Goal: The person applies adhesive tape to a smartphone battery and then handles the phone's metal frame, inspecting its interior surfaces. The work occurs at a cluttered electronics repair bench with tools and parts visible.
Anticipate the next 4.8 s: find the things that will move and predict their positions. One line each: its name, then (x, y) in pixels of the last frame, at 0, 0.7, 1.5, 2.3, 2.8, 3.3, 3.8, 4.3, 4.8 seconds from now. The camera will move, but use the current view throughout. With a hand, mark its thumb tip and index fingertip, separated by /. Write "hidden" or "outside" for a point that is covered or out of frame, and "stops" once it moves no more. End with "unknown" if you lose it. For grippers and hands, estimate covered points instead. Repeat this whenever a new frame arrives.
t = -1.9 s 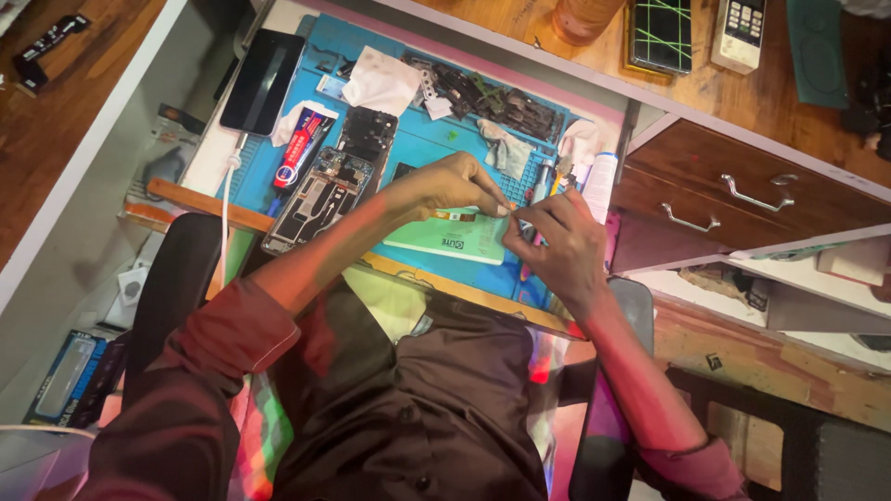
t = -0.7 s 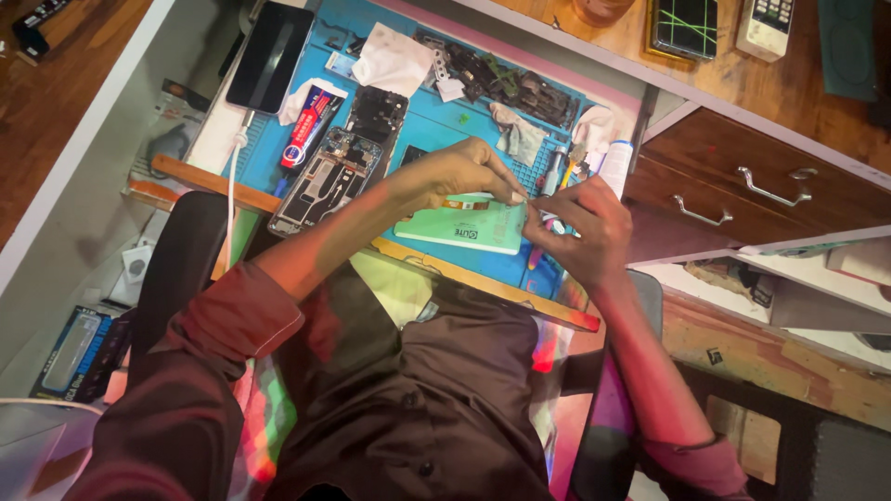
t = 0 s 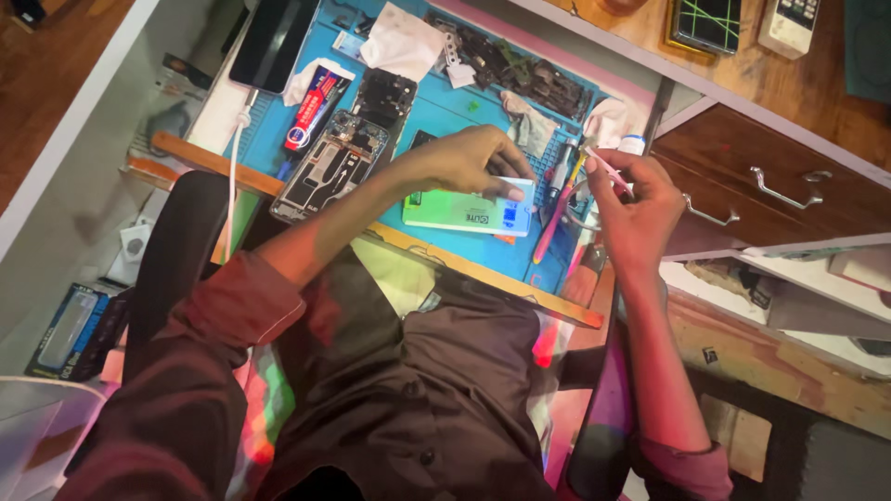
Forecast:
thin white adhesive tape roll: (610, 175) (602, 172) (601, 173) (588, 171) (590, 183) (522, 200) (494, 234) (477, 235) (480, 242)
phone display panel with green film and orange flex cable: (469, 206) (471, 203) (473, 205) (475, 197) (476, 193) (458, 179) stops
black phone with green line pattern: (707, 21) (707, 21) (707, 21) (707, 21) (707, 21) (707, 21) (707, 21) outside hidden
left hand: (517, 204)/(529, 182) (475, 249)/(509, 179) (474, 245)/(521, 188) (465, 226)/(529, 185) (449, 218)/(501, 168) (503, 232)/(519, 189) (476, 231)/(485, 212) (467, 224)/(477, 203) (477, 229)/(492, 212)
right hand: (593, 164)/(601, 154) (586, 165)/(594, 149) (584, 168)/(591, 154) (576, 163)/(583, 146) (574, 174)/(577, 154) (508, 202)/(507, 176) (675, 17)/(741, 15) (679, 55)/outside outside

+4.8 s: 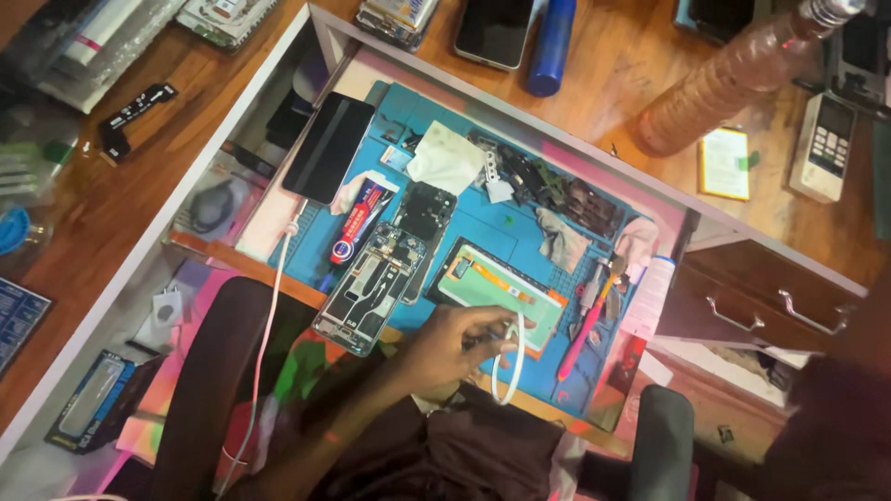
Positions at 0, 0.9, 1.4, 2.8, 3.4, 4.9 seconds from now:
thin white adhesive tape roll: (510, 358) (499, 370) (503, 351) (530, 354) (536, 365) (551, 378)
left hand: (509, 347)/(521, 324) (499, 358)/(506, 329) (503, 343)/(508, 310) (489, 338)/(494, 325) (480, 328)/(489, 319) (459, 286)/(490, 266)
right hand: (687, 105)/(771, 28) (639, 32)/outside (739, 33)/outside (523, 352)/(512, 336) (525, 364)/(517, 336) (544, 357)/(532, 335)

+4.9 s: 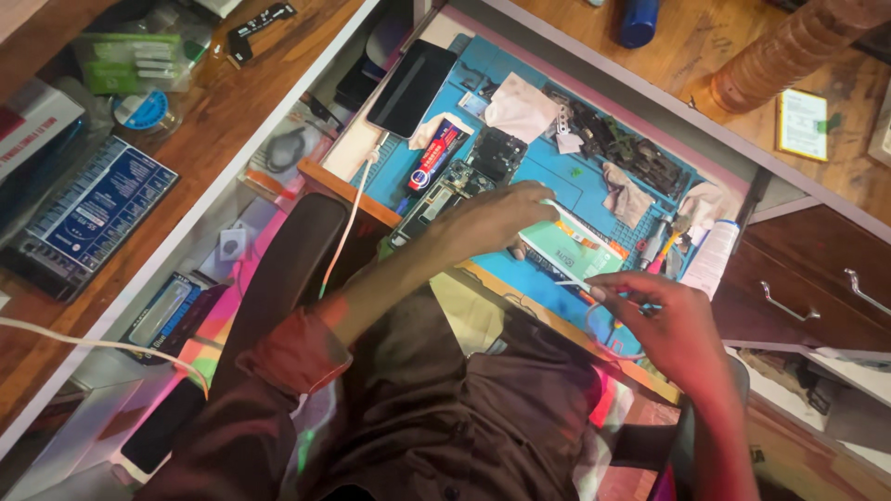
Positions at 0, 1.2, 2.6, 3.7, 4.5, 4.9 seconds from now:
thin white adhesive tape roll: (613, 320) (606, 318) (577, 312) (593, 305) (624, 292) (602, 281)
left hand: (522, 237)/(556, 218) (534, 291)/(568, 241) (537, 254)/(543, 240) (512, 247)/(514, 235) (574, 269)/(579, 238) (550, 234)/(548, 197)
right hand: (608, 299)/(597, 278) (599, 289)/(591, 276) (562, 278)/(559, 260) (587, 271)/(588, 257) (627, 248)/(627, 241) (596, 243)/(595, 229)

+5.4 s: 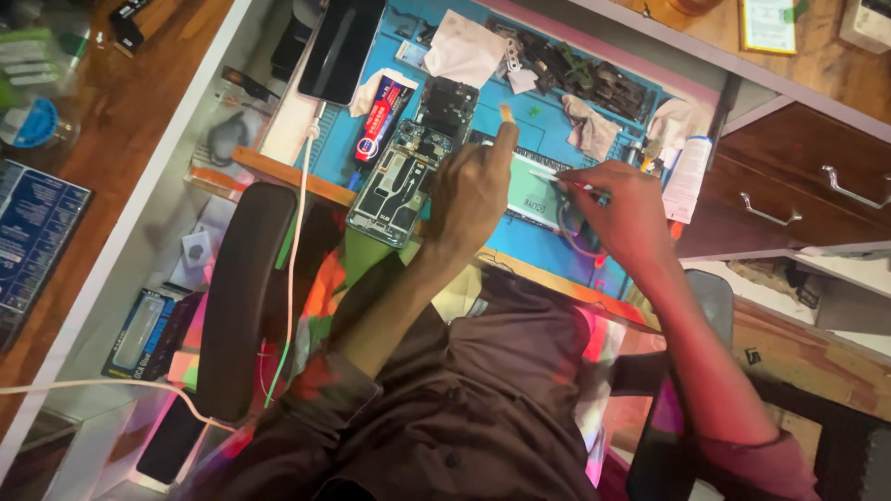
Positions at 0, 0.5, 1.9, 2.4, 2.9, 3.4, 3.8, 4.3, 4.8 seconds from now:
thin white adhesive tape roll: (582, 223) (577, 217) (579, 218) (591, 229) (594, 229) (595, 230) (602, 231) (610, 236) (615, 237)
left hand: (506, 153)/(511, 133) (507, 179)/(518, 167) (530, 195)/(532, 165) (530, 193)/(527, 167) (532, 194)/(529, 166) (531, 195)/(529, 166) stops
right hand: (577, 191)/(562, 172) (568, 191)/(562, 178) (566, 190)/(561, 179) (578, 209)/(571, 190) (578, 208)/(570, 190) (577, 206)/(569, 189) (581, 213)/(576, 178) (588, 213)/(579, 193) (600, 217)/(583, 192)

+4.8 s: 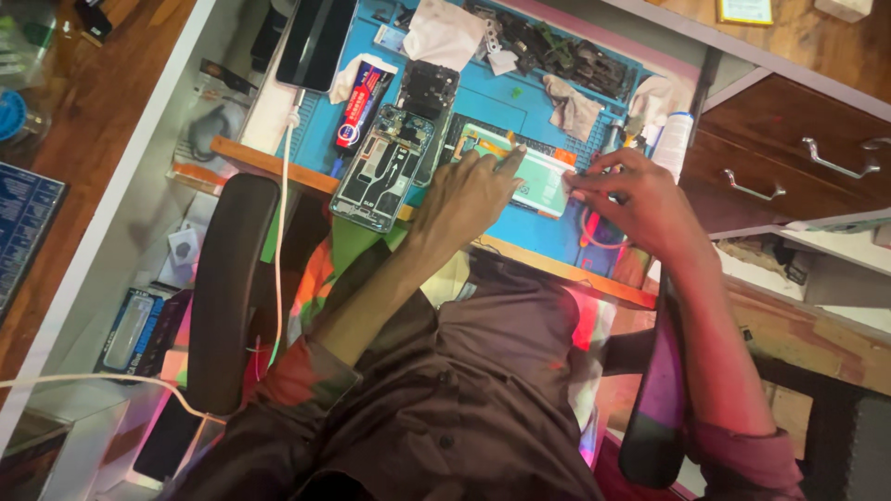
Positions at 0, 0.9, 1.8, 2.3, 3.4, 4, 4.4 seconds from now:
thin white adhesive tape roll: (601, 220) (602, 219) (605, 224) (608, 230) (572, 222) (559, 214) (550, 206)
left hand: (518, 187)/(515, 148) (579, 178)/(555, 205) (579, 175)/(560, 195) (576, 176)/(555, 194) (547, 198)/(526, 208) (521, 192)/(502, 207) (519, 183)/(510, 194)
right hand: (586, 200)/(568, 175) (601, 189)/(602, 176) (600, 195)/(600, 182) (607, 195)/(607, 179) (549, 224)/(551, 197) (550, 219)/(550, 195) (547, 214)/(549, 192)

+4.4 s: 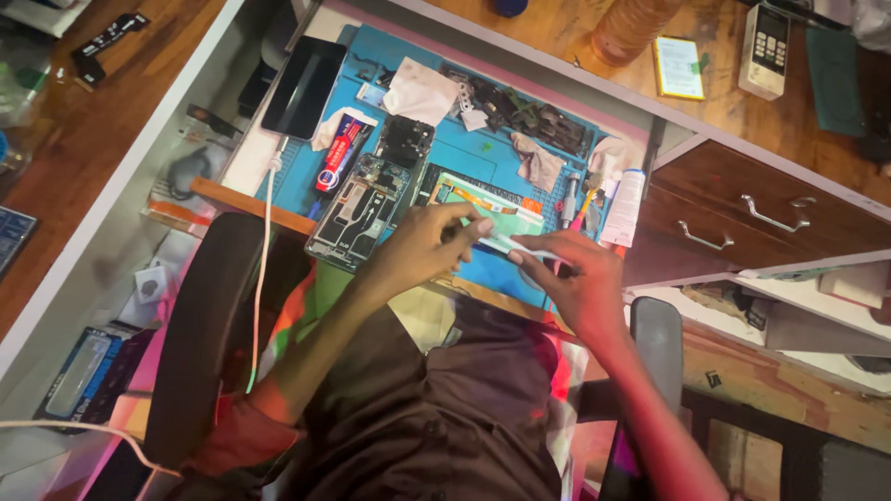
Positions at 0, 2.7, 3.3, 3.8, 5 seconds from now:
thin white adhesive tape roll: (519, 249) (486, 230) (491, 232) (490, 221) (511, 282)
left hand: (490, 227)/(483, 237) (496, 251)/(500, 233) (501, 252)/(503, 229) (497, 238)/(508, 222) (471, 247)/(475, 231)
right hand: (517, 256)/(518, 236) (811, 116)/(775, 110) unknown

